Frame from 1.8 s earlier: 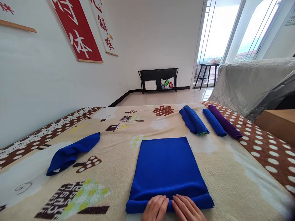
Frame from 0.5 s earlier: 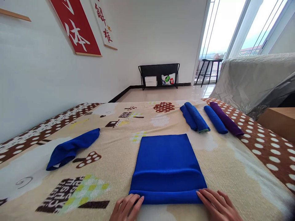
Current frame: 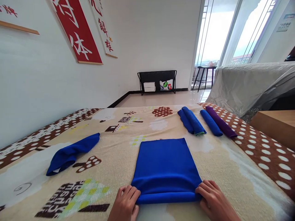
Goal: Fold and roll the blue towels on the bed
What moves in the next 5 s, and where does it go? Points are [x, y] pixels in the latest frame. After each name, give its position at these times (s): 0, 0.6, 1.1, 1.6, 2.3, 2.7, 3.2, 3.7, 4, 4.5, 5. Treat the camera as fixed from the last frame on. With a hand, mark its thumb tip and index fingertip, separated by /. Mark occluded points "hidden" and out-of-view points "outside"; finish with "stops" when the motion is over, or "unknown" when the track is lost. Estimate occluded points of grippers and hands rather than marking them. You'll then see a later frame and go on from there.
blue towel: [166, 172] [165, 174] [166, 173] [165, 173] [164, 181] [163, 179] [163, 178] [164, 178] [163, 179] [164, 174] [165, 179]
left hand: [132, 202]/[141, 198] [154, 202]/[160, 189] [163, 197]/[166, 181] [138, 207]/[147, 194] [137, 209]/[145, 202] [147, 206]/[148, 190] [153, 200]/[154, 184] [158, 193]/[159, 177] [135, 197]/[138, 183] [136, 202]/[146, 191] [158, 199]/[163, 185]
right hand: [206, 194]/[198, 195] [180, 206]/[176, 187] [173, 198]/[170, 182] [200, 200]/[190, 191] [198, 198]/[189, 194] [186, 201]/[185, 180] [180, 195]/[177, 176] [176, 191]/[172, 174] [192, 188]/[187, 172] [200, 190]/[191, 186] [174, 201]/[172, 182]

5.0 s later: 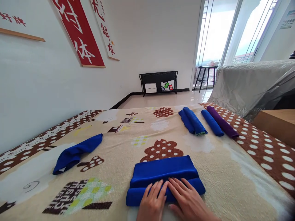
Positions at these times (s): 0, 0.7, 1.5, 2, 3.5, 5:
left hand: [158, 198]/[163, 184] [140, 193]/[142, 180] [132, 172]/[135, 171] [136, 170]/[135, 171] [135, 203]/[145, 190] [148, 181]/[147, 168]
right hand: [174, 200]/[172, 181] [187, 187]/[187, 171] [190, 160]/[188, 158] [189, 157]/[188, 158] [193, 191]/[182, 183] [182, 176]/[181, 165]

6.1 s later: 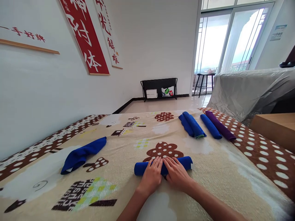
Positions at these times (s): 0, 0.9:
left hand: [158, 173]/[163, 160] [141, 172]/[146, 163]
right hand: [169, 171]/[163, 159] [186, 162]/[183, 156]

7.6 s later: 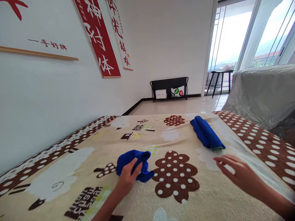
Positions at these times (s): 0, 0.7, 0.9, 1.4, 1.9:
blue towel with white tag: [135, 165] [176, 195] [177, 196] [180, 177] [194, 203]
left hand: [139, 164]/[138, 164] [178, 187]/[174, 188] [182, 188]/[171, 185] [154, 169]/[148, 174] [182, 186]/[184, 177]

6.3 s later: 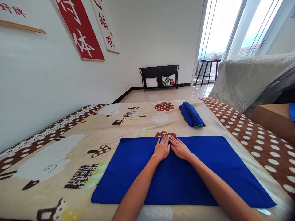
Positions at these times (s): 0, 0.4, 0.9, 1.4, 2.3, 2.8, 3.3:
left hand: [171, 145]/[170, 137] [127, 144]/[126, 138] [166, 166]/[167, 154] [120, 173]/[120, 161] [176, 176]/[178, 161] [110, 184]/[107, 171] [119, 171]/[118, 157]
right hand: [170, 148]/[170, 139] [221, 141]/[220, 137] [190, 165]/[187, 153] unknown

